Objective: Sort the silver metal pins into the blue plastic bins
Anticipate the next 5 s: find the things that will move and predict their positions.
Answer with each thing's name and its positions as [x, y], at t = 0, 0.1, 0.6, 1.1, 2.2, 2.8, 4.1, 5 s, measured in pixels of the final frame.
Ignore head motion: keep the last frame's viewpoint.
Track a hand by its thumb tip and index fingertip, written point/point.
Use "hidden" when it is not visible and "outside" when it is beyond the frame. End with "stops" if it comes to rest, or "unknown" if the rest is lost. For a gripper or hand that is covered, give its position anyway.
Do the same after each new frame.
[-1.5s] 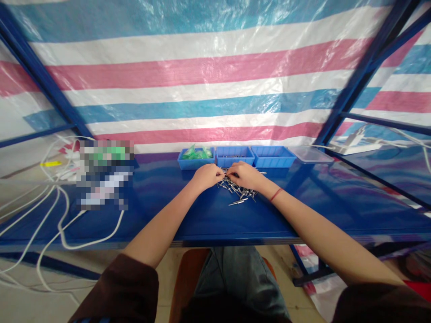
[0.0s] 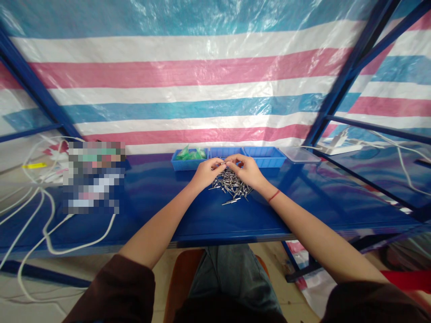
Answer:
silver metal pin: [225, 162] [226, 162] [233, 144] hidden hidden hidden hidden hidden
silver metal pin: hidden hidden hidden hidden [225, 161] [228, 151] hidden hidden
left hand: [226, 166]/[226, 165] [225, 164]/[226, 164] [214, 172]/[217, 175] [224, 180]/[224, 183] [227, 165]/[227, 166] [222, 164]/[221, 159] [221, 176]/[218, 180] [225, 162]/[226, 165]
right hand: [227, 162]/[224, 163] [227, 163]/[225, 164] [232, 147]/[233, 145] [231, 165]/[228, 167] [227, 162]/[225, 163] [230, 154]/[229, 159] [228, 166]/[225, 169] [225, 160]/[224, 162]

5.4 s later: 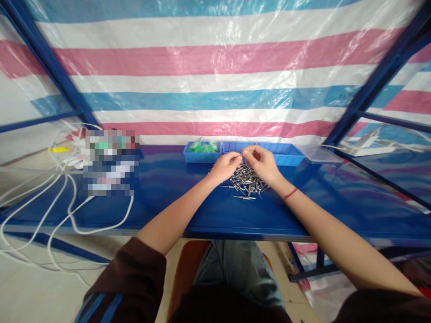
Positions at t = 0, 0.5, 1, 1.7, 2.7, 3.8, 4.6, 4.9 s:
silver metal pin: [242, 156] [241, 157] [244, 143] hidden hidden hidden hidden hidden
left hand: [241, 157]/[244, 159] [241, 158]/[240, 158] [232, 167]/[236, 168] [236, 170]/[234, 170] [229, 164]/[236, 165] [239, 186]/[232, 168] [235, 165]/[235, 166] [233, 164]/[232, 166]
right hand: [242, 151]/[243, 154] [242, 154]/[241, 157] [243, 147]/[243, 145] [244, 171]/[241, 172] [247, 170]/[242, 172] [237, 168]/[236, 171] [236, 161]/[236, 161] [237, 162]/[233, 164]

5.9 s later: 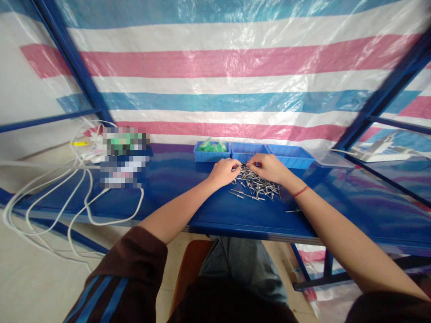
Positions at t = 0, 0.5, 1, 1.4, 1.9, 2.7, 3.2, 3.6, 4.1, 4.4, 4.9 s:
silver metal pin: hidden hidden hidden hidden [240, 167] [244, 162] [242, 159] [255, 147] hidden hidden hidden
right hand: [248, 165]/[247, 169] [251, 173]/[246, 176] [241, 173]/[241, 176] [240, 173]/[240, 175] [242, 167]/[240, 168] [244, 159]/[244, 162] [246, 160]/[243, 163] [258, 147]/[257, 150] [237, 173]/[240, 174] [242, 170]/[242, 173] [243, 161]/[243, 166]

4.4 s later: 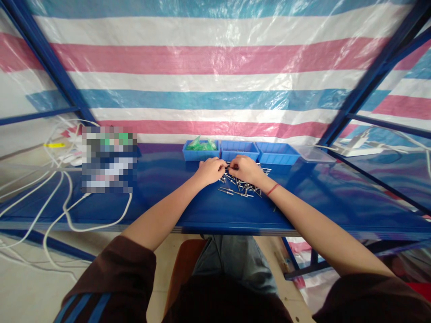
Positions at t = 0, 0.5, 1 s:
left hand: [222, 167]/[226, 168] [230, 158]/[230, 158] [229, 156]/[231, 155]
right hand: [231, 169]/[232, 171] [230, 160]/[232, 165] [232, 155]/[233, 158]

